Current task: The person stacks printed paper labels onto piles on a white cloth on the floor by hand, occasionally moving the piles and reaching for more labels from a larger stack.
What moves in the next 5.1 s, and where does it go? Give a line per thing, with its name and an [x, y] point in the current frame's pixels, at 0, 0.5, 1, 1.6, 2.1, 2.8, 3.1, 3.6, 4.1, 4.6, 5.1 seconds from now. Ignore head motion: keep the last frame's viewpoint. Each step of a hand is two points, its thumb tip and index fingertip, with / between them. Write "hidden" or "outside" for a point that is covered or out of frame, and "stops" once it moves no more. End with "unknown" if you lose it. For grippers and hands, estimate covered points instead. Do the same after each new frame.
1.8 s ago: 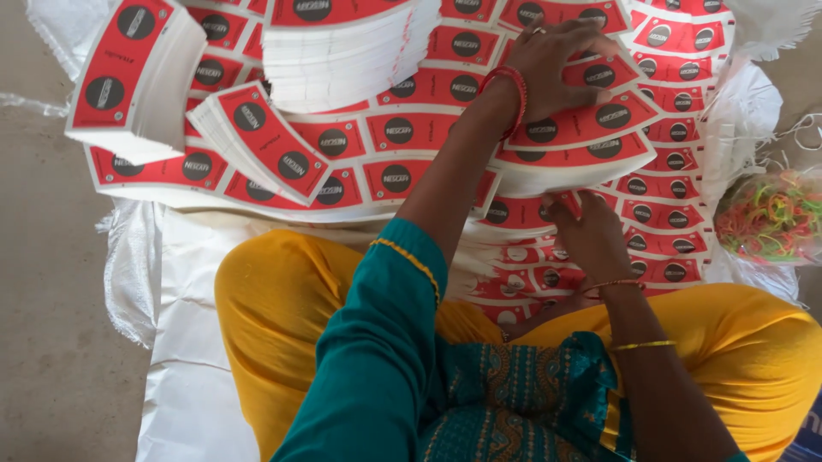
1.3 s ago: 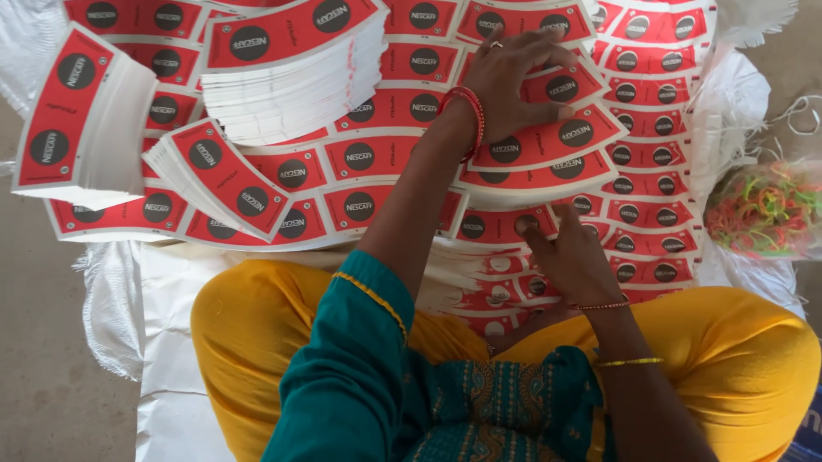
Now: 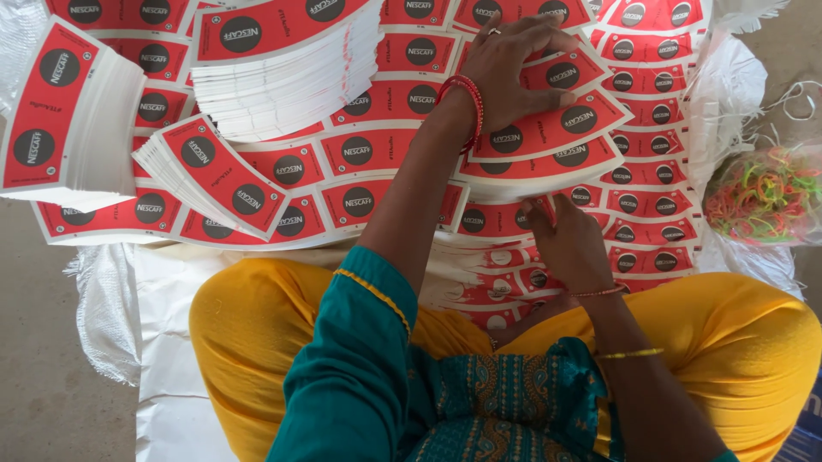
bundle of red Nescafe labels: [498, 219] [496, 223] [497, 221] [505, 261] [305, 179] [193, 175] stops
left hand: [567, 102]/[567, 49] [566, 109]/[566, 55] [567, 102]/[569, 49] [561, 106]/[571, 44] [558, 89]/[570, 38] [560, 98]/[568, 46] [556, 104]/[561, 51] [556, 108]/[559, 58] stops
right hand: [526, 206]/[539, 206] [521, 215]/[529, 212] [525, 208]/[536, 209] [519, 318]/[522, 300] [393, 199]/[371, 234] [551, 220]/[557, 201] [536, 234]/[543, 222] [539, 212]/[532, 215] [519, 217]/[519, 231] [518, 221]/[528, 217] [510, 217]/[513, 212]

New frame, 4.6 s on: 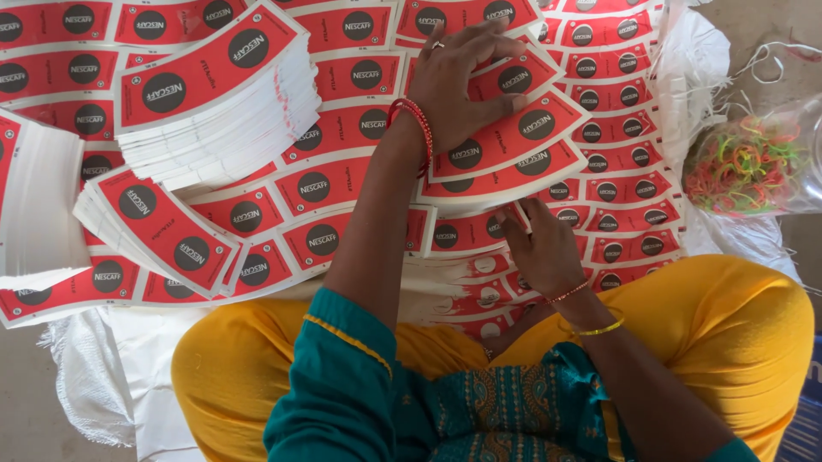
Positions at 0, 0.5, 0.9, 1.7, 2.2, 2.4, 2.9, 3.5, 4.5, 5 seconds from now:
bundle of red Nescafe labels: [470, 232] [470, 230] [423, 266] [140, 206] [149, 220] [149, 220] [149, 220] [149, 220] [149, 220] hidden
bundle of red Nescafe labels: hidden hidden [464, 225] [464, 225] [464, 225] [464, 225] [464, 225] [466, 228] [551, 324] [118, 204]
left hand: [522, 106]/[516, 53] [521, 104]/[513, 50] [517, 101]/[511, 49] [515, 75]/[517, 22] [517, 87]/[518, 39] [513, 98]/[510, 50] [511, 97]/[506, 54] [514, 96]/[509, 53] [510, 85]/[514, 32] [503, 69]/[505, 16]
right hand: [500, 216]/[510, 211] [492, 213]/[496, 207] [470, 292]/[465, 264] [156, 217]/[156, 238] [510, 227]/[503, 210] [511, 231]/[518, 222] [508, 213]/[503, 215] [486, 218]/[494, 220] [574, 347]/[572, 319] [138, 221]/[150, 249]

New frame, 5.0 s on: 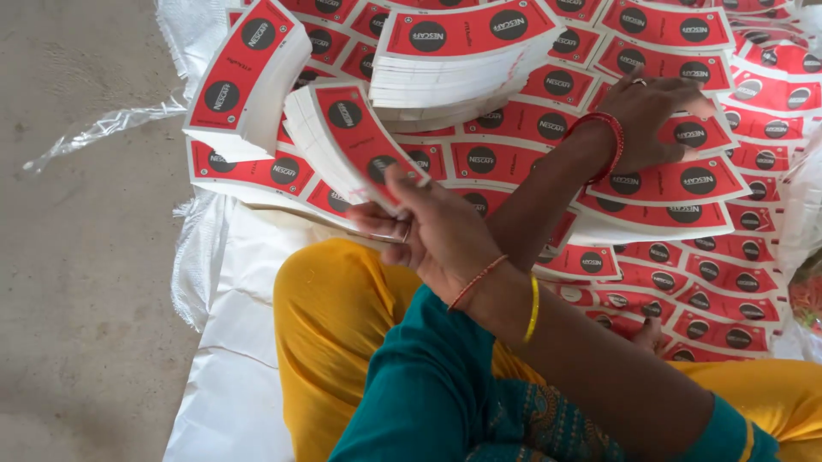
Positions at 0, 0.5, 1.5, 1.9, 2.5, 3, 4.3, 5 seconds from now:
bundle of red Nescafe labels: [361, 141] [376, 163] stops
bundle of red Nescafe labels: [569, 261] [569, 261] [569, 261] [569, 261] [559, 264] [570, 262] [554, 261] [591, 263]
left hand: [681, 148]/[703, 105] [691, 164]/[713, 123] [680, 168]/[697, 128] [677, 168]/[699, 128] [680, 164]/[710, 117] [668, 166]/[679, 121] [670, 167]/[682, 123] [672, 165]/[694, 120]
right hand: [401, 160]/[377, 185] [669, 295]/[660, 286] [632, 268]/[621, 274] [628, 269]/[615, 270] [599, 267]/[595, 272] [599, 263]/[597, 256] [581, 261]/[589, 274] [685, 318]/[638, 270]

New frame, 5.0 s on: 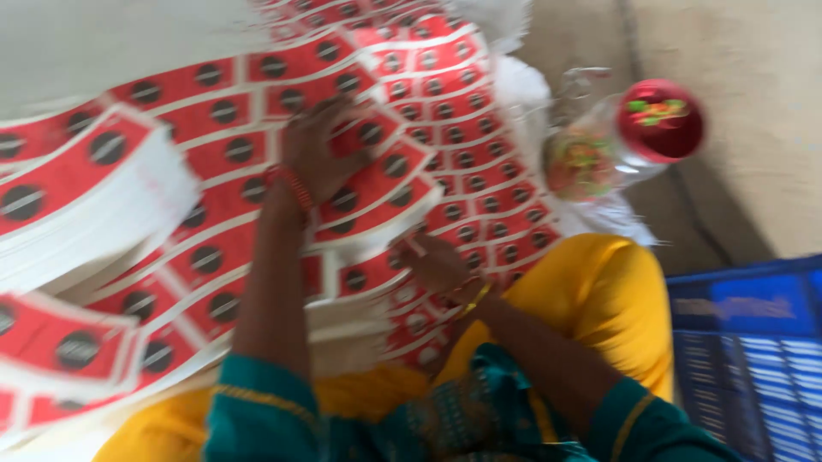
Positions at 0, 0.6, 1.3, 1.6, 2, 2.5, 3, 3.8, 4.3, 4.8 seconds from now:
bundle of red Nescafe labels: [375, 271] [379, 283] [343, 325] [395, 352] [296, 314] [5, 372] stops
bundle of red Nescafe labels: hidden hidden [328, 311] [328, 311] [328, 311] [328, 311] [328, 311] [328, 311] [358, 311] [367, 302]
left hand: [376, 154]/[366, 111] [383, 166]/[370, 128] [385, 178]/[375, 139] [385, 170]/[376, 127] [386, 150]/[378, 109] [387, 153]/[382, 113] [383, 169]/[372, 130] stops
right hand: [469, 268]/[417, 250] [392, 262]/[401, 261] [347, 377]/[352, 353] [441, 352]/[430, 331] [349, 340]/[350, 339] [248, 373]/[243, 375] [410, 277]/[434, 287] [392, 268]/[408, 281] [390, 264]/[400, 277] [397, 275]/[410, 270]

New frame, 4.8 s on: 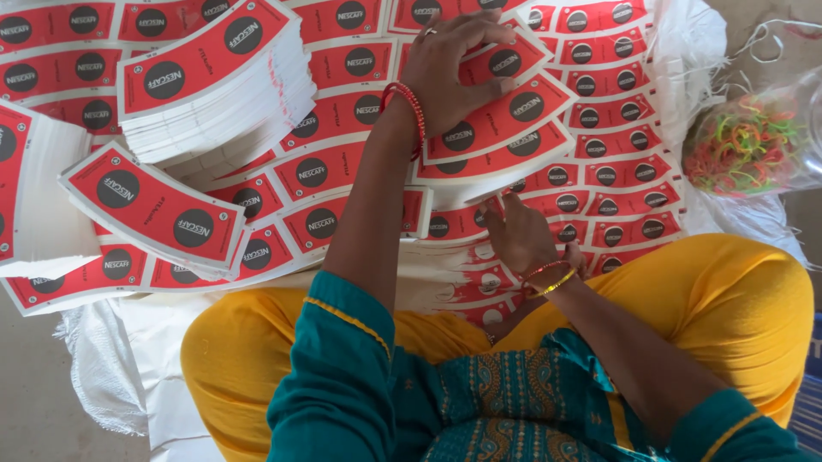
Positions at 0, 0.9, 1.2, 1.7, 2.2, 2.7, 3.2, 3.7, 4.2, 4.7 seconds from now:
bundle of red Nescafe labels: [461, 222] [243, 191] [121, 193] [153, 193] stops
bundle of red Nescafe labels: hidden hidden hidden [455, 218] [455, 218] [455, 218] [459, 217] [457, 220] [458, 220] [484, 262]
left hand: [507, 89]/[504, 39] [509, 56]/[511, 2] [509, 67]/[510, 15] [505, 84]/[504, 35] [501, 81]/[499, 37] [507, 78]/[504, 35] [508, 77]/[503, 36] [502, 82]/[501, 40] [505, 82]/[503, 39] [504, 76]/[506, 30]
right hand: [484, 210]/[498, 209] [415, 191]/[377, 203] [217, 214]/[222, 233] [500, 222]/[506, 212] [493, 213]/[494, 218] [476, 203]/[485, 212] [474, 204]/[487, 212] [468, 209]/[484, 209] [470, 208]/[481, 212] [521, 280]/[521, 262]

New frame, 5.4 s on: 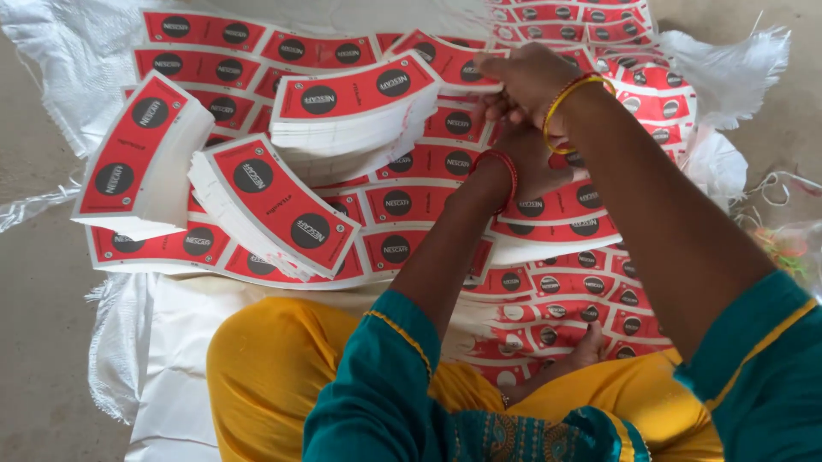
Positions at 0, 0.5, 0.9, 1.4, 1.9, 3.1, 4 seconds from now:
bundle of red Nescafe labels: [447, 62] [458, 110] stops
bundle of red Nescafe labels: [493, 281] [493, 281] [493, 281] [493, 281] [493, 281] [485, 288] [679, 172]
left hand: [578, 176]/[571, 138] [569, 179]/[573, 146] [560, 180]/[569, 149] [561, 181]/[570, 149] [558, 183]/[569, 152] [560, 183]/[566, 154] [570, 174]/[579, 139]
right hand: [481, 55]/[482, 82] [534, 295]/[534, 294] [513, 289]/[523, 300] [510, 285]/[521, 292] [521, 286]/[515, 288] [504, 278]/[503, 285] [743, 231]/[709, 226]

